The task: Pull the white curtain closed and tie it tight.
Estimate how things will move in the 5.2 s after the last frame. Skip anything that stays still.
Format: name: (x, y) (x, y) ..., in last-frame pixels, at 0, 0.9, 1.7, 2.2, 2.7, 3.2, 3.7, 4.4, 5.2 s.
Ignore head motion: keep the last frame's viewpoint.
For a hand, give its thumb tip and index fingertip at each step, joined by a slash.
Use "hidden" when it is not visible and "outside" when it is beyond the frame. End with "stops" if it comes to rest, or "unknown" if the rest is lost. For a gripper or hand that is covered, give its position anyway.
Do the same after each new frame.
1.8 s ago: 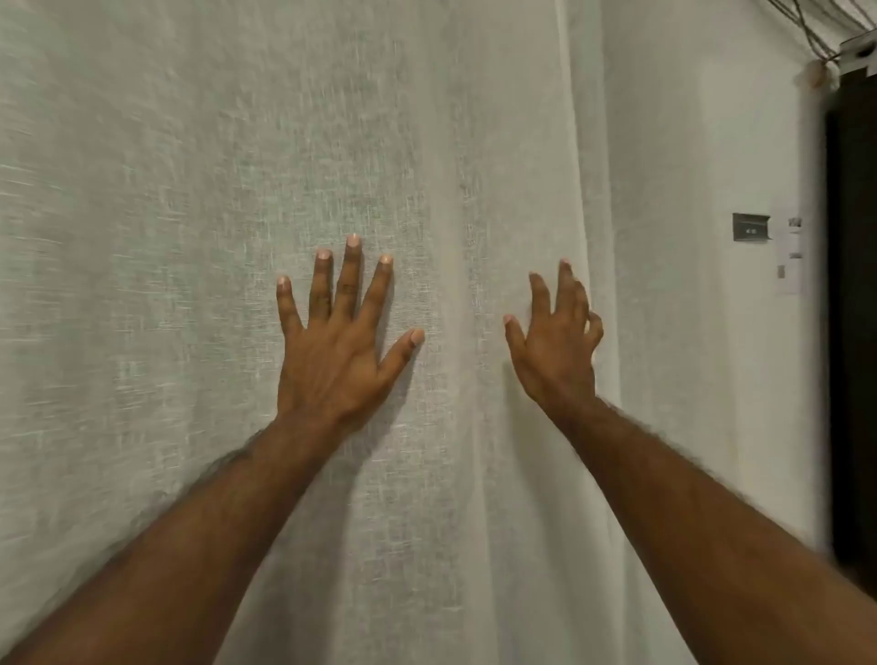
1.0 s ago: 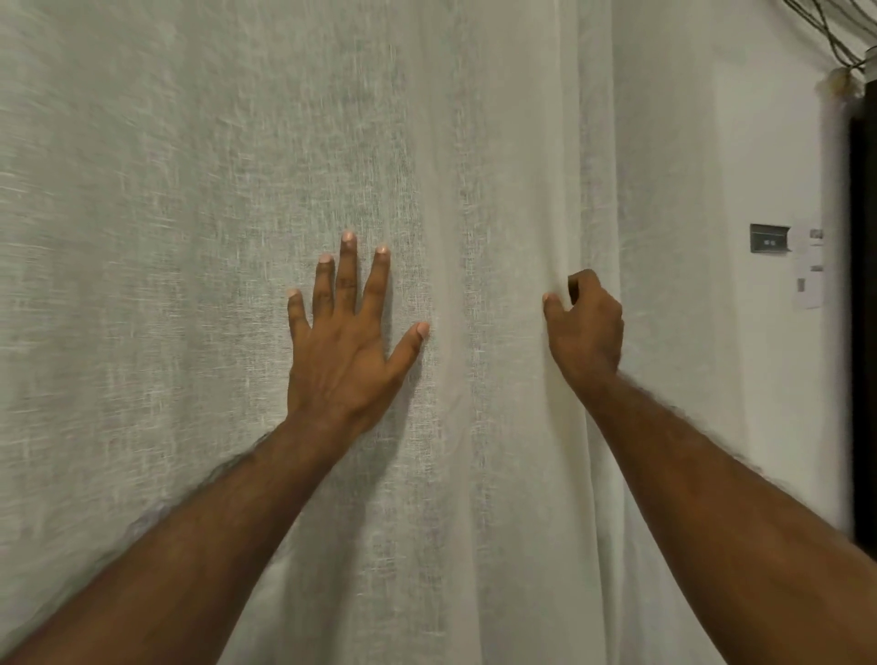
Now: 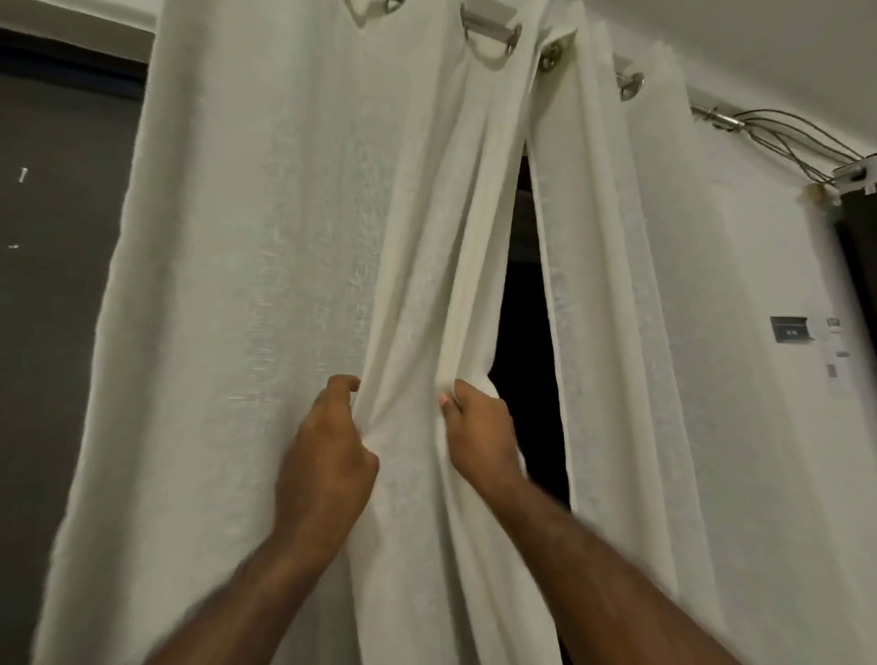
white curtain panel: (315, 398) (274, 390) (303, 380) (271, 388) (97, 404) (169, 419) (158, 428) (211, 587) outside
left hand: (355, 435)/(365, 387) (353, 414)/(320, 380) (320, 422)/(340, 382) (264, 435)/(266, 357) (103, 421)/(127, 359) (134, 448)/(140, 397) (197, 451)/(227, 421) (180, 596)/(191, 534) outside
right hand: (446, 394)/(454, 417) (406, 390)/(409, 387) (415, 396)/(426, 381) (338, 359)/(343, 371) (154, 359)/(164, 375) (263, 401)/(270, 382) (176, 416)/(188, 425) (254, 657)/(247, 622) outside

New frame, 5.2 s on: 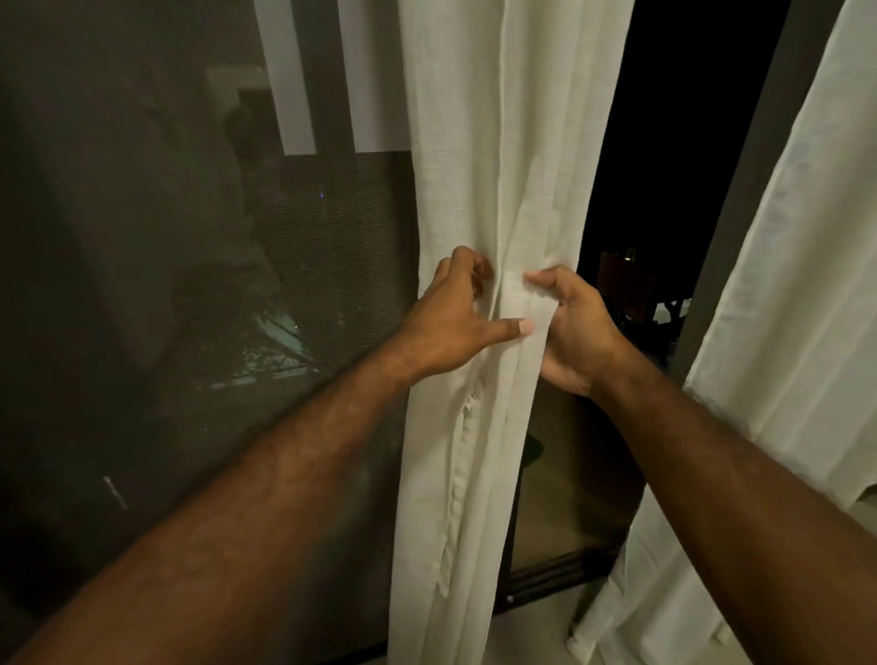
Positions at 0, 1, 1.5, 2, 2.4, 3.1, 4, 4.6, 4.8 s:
white curtain panel: (493, 247) (486, 267) (483, 268) (487, 267) (495, 263) (514, 263) (482, 265) (488, 267) (475, 266)
left hand: (528, 321)/(494, 277) (466, 399)/(484, 376) (507, 358)/(504, 365) (532, 350)/(528, 351) (516, 312)/(472, 284) (514, 340)/(503, 323) (488, 334)/(459, 312) (500, 350)/(507, 310) (499, 350)/(493, 305)
right hand: (528, 277)/(485, 270) (507, 313)/(505, 299) (500, 316)/(491, 308) (527, 384)/(508, 343) (538, 387)/(511, 351) (530, 300)/(531, 300) (489, 335)/(488, 310) (489, 351)/(487, 347) (503, 369)/(489, 334)

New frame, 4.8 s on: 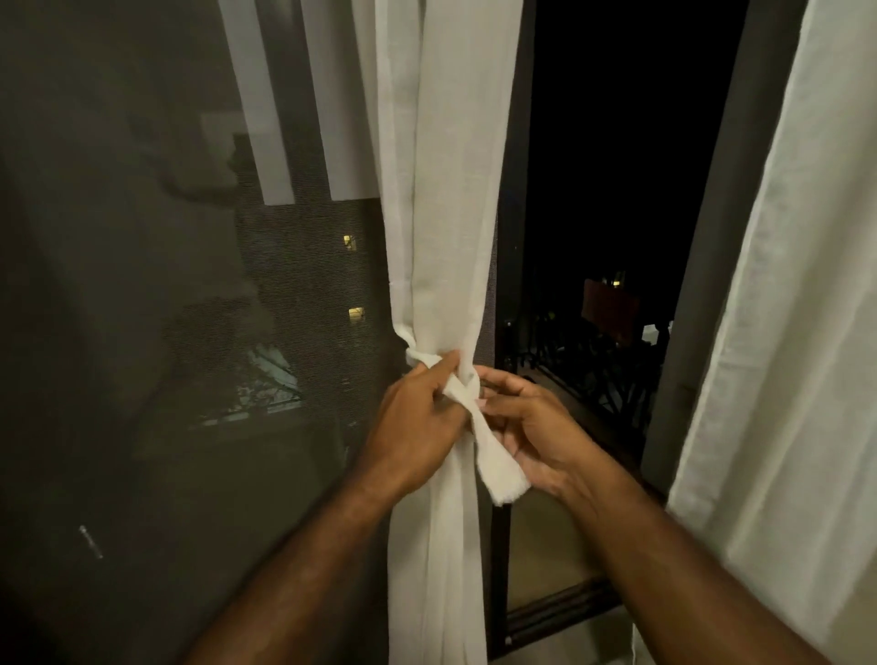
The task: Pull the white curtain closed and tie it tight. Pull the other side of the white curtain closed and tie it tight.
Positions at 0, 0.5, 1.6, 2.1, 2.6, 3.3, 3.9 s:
white curtain panel: (441, 308) (443, 307) (468, 307) (461, 309) (466, 293) outside outside
white curtain panel: (795, 343) (795, 343) (795, 343) (795, 343) (795, 343) (795, 343) outside
left hand: (465, 389)/(459, 346) (447, 393)/(458, 372) (456, 402)/(464, 377) (474, 419)/(457, 366) (494, 345)/(491, 334) outside outside
right hand: (471, 407)/(457, 373) (474, 410)/(472, 369) (497, 439)/(498, 415) (520, 409)/(527, 379) (568, 363)/(558, 367) outside outside

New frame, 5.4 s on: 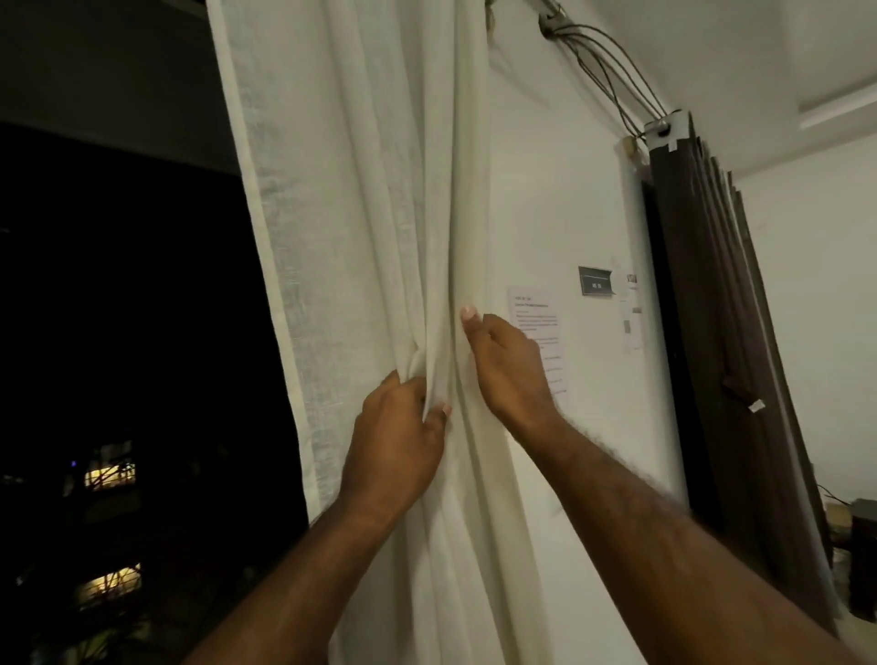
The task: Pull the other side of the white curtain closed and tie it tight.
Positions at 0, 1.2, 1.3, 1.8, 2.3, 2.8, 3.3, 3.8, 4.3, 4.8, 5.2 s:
white curtain panel: (404, 343) outside hidden outside outside outside hidden hidden outside outside outside
left hand: (448, 394)/(441, 383) outside/(51, 478) (22, 429)/(31, 414) (139, 389)/(114, 318) (119, 363)/(107, 360) (152, 393)/(160, 339) outside outside outside/(37, 572) outside outside
right hand: (465, 307)/(467, 350) (166, 290)/(152, 337) (192, 280)/(170, 329) (215, 290)/(203, 273) (224, 259)/(249, 341) (80, 253)/(246, 219) outside outside outside outside outside

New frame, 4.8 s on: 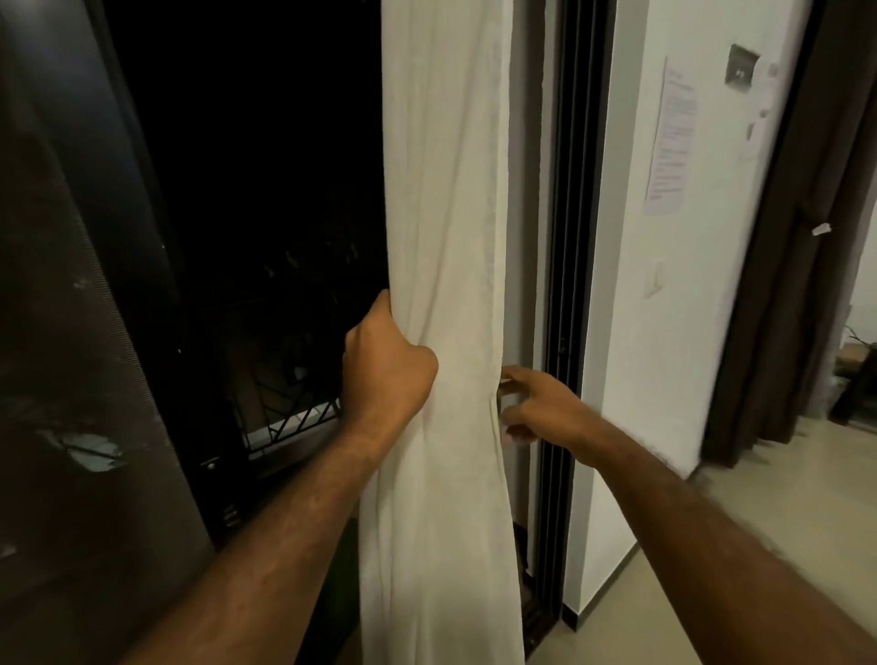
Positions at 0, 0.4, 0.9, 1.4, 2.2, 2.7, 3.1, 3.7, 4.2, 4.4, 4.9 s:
white curtain panel: (441, 302) (450, 336) (435, 346) (402, 366) (404, 371) (414, 359) (395, 360) (397, 367) (400, 377) stops
left hand: (415, 345)/(410, 296) (418, 387)/(429, 351) (436, 393)/(400, 355) (385, 386)/(376, 381) (377, 398)/(383, 371) (441, 408)/(417, 383) (401, 424)/(390, 391) (413, 432)/(417, 394) (420, 438)/(430, 392) (420, 437)/(429, 386) (427, 438)/(430, 390)
right hand: (502, 423)/(488, 380) (509, 421)/(490, 418) (438, 350)/(399, 368) (439, 473)/(450, 402) (522, 373)/(495, 383) (464, 409)/(454, 425) (487, 396)/(476, 379) (457, 407)/(442, 407) (431, 426)/(417, 423) (419, 431)/(419, 411) (415, 433)/(426, 408)

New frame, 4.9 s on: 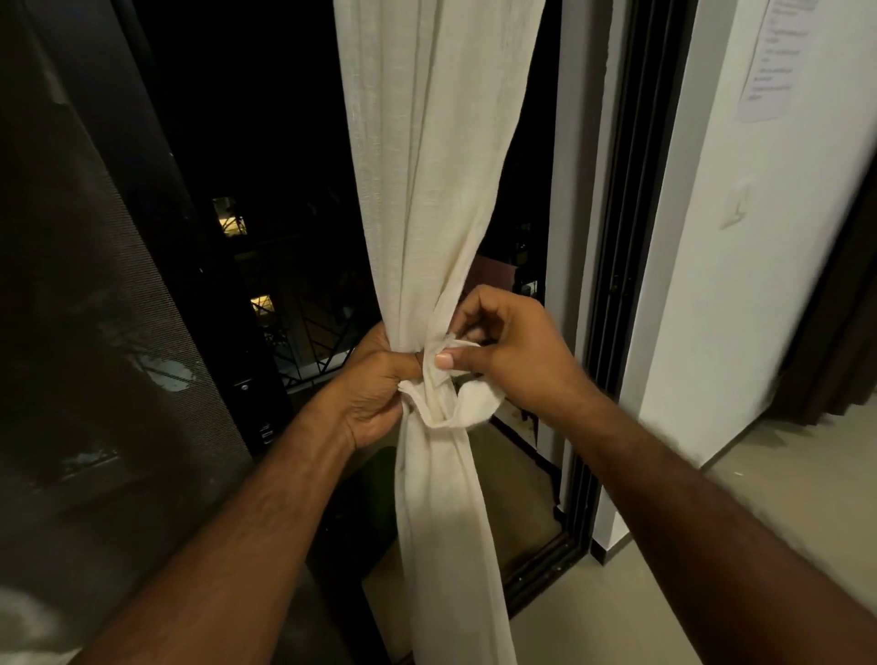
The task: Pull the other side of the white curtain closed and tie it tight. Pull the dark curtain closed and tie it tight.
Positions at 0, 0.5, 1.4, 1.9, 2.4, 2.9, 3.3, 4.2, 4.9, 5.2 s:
white curtain panel: (425, 295) (440, 292) (488, 248) (540, 243) (586, 106) hidden hidden hidden hidden hidden
left hand: (451, 367)/(458, 317) (453, 340)/(443, 313) (493, 294)/(473, 262) (535, 364)/(519, 296) (640, 184)/(621, 172) outside outside outside outside outside
right hand: (439, 361)/(451, 335) (484, 326)/(469, 332) (503, 273)/(508, 270) (559, 261)/(542, 260) (686, 214)/(666, 229) outside outside outside outside outside

